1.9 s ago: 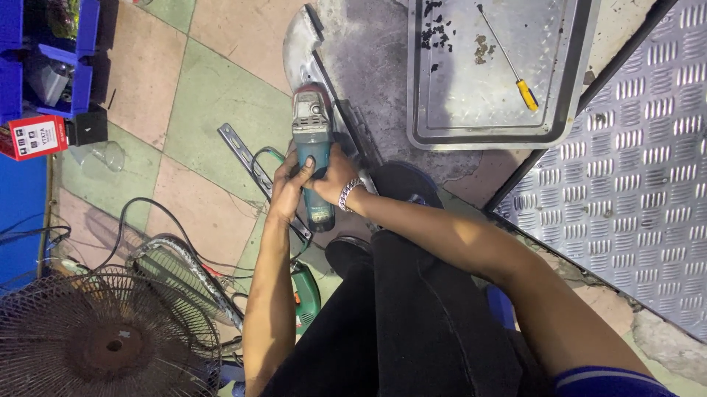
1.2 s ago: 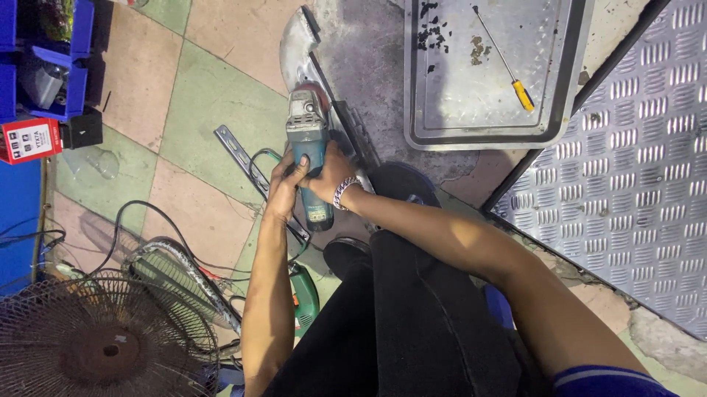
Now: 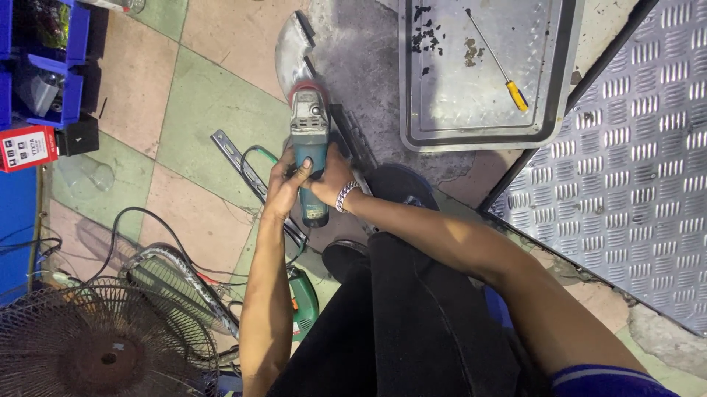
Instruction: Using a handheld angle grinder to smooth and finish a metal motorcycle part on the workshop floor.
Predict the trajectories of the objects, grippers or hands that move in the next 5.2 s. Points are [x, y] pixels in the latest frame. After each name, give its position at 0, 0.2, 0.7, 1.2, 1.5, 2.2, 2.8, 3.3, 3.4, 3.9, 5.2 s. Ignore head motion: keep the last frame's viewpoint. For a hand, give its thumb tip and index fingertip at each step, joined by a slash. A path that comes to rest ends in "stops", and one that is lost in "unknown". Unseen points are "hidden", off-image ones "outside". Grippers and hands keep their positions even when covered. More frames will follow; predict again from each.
teal angle grinder: [310, 152] [312, 151] [309, 160] [307, 156] [307, 153] [312, 142] [310, 167] [311, 169] [311, 169] [312, 170] [315, 177]
left hand: [309, 159]/[309, 148] [309, 158]/[308, 144] [305, 165]/[301, 154] [307, 158]/[306, 145] [304, 158]/[303, 147] [309, 146]/[308, 135] [307, 170]/[308, 162] [308, 172]/[310, 166] [309, 172]/[311, 167] [310, 173]/[312, 168] [312, 181]/[315, 179]
right hand: [302, 175]/[322, 155] [304, 175]/[324, 154] [302, 181]/[318, 161] [300, 177]/[319, 156] [300, 177]/[319, 153] [303, 166]/[323, 146] [302, 182]/[322, 167] [304, 186]/[328, 161] [303, 184]/[329, 161] [309, 194]/[328, 166] [308, 192]/[333, 169]

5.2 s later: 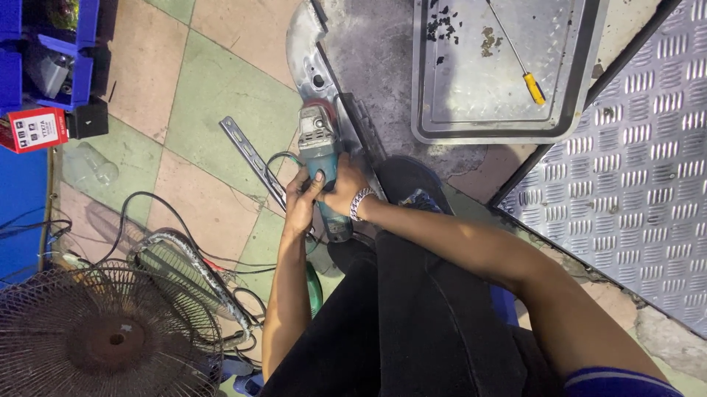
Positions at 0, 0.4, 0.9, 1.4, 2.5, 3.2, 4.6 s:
teal angle grinder: [323, 169] [324, 173] [325, 175] [326, 179] [330, 182] [323, 164] [331, 187]
left hand: [319, 173]/[323, 171] [320, 175]/[324, 171] [322, 179]/[326, 173] [324, 182]/[326, 176] [327, 185]/[329, 178] [320, 165]/[322, 161] [328, 193]/[329, 183]
right hand: [315, 184]/[340, 161] [317, 186]/[337, 167] [321, 188]/[340, 173] [322, 200]/[342, 178] [325, 204]/[346, 181] [316, 183]/[336, 160] [326, 206]/[346, 187]

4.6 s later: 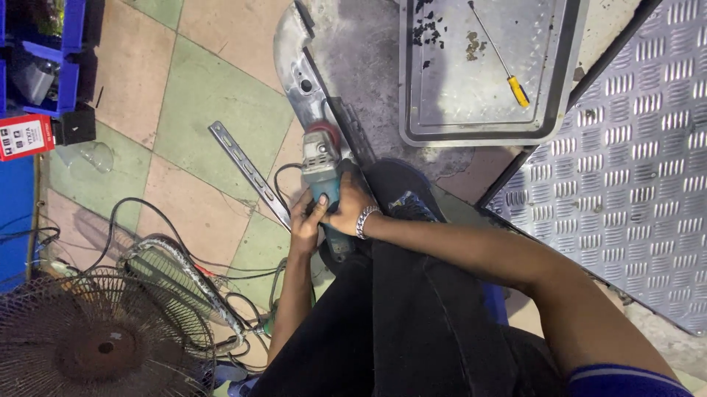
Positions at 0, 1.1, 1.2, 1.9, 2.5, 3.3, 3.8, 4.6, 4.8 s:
teal angle grinder: [325, 189] [325, 196] [325, 196] [325, 198] [324, 197] [323, 191] [322, 193] [324, 204] [323, 203]
left hand: [322, 194]/[323, 184] [320, 203]/[323, 195] [320, 203]/[324, 194] [322, 204]/[325, 196] [321, 203]/[325, 194] [318, 199]/[322, 188] [319, 200]/[321, 188] [323, 209]/[325, 203] [320, 208]/[322, 202]
right hand: [320, 208]/[340, 188] [320, 215]/[341, 190] [320, 215]/[341, 192] [322, 219]/[341, 192] [321, 219]/[341, 188] [321, 217]/[343, 178] [322, 217]/[343, 181] [309, 224]/[331, 200] [313, 225]/[334, 211]

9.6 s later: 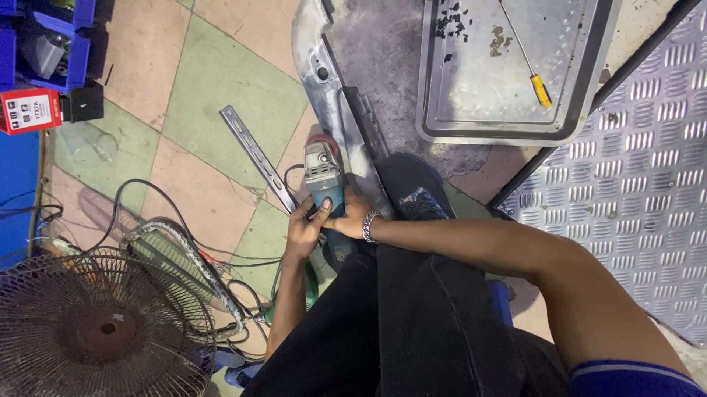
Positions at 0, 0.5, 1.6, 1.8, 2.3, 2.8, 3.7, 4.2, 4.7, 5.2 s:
right hand: [322, 221]/[342, 201] [320, 219]/[340, 200] [319, 213]/[339, 195] [320, 214]/[339, 194] [318, 211]/[338, 190] [319, 211]/[339, 189] [320, 207]/[341, 191] [320, 208]/[341, 190] [321, 210]/[341, 191] [316, 208]/[336, 186]

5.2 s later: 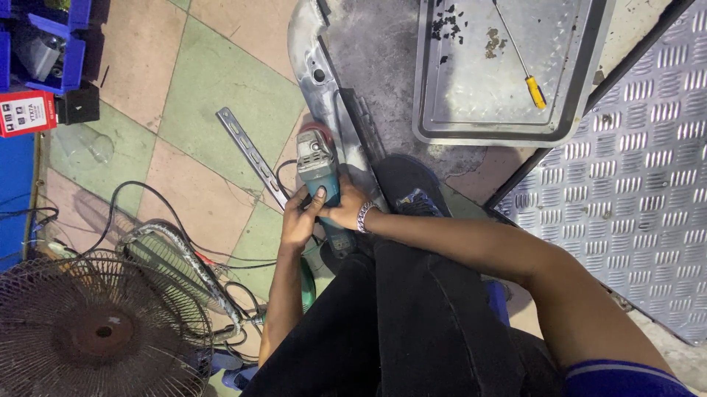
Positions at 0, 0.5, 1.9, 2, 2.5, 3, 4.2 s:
right hand: [314, 210]/[334, 188] [314, 207]/[334, 187] [313, 201]/[333, 185] [313, 200]/[333, 184] [314, 199]/[333, 184] [313, 197]/[333, 183] [311, 192]/[330, 178]

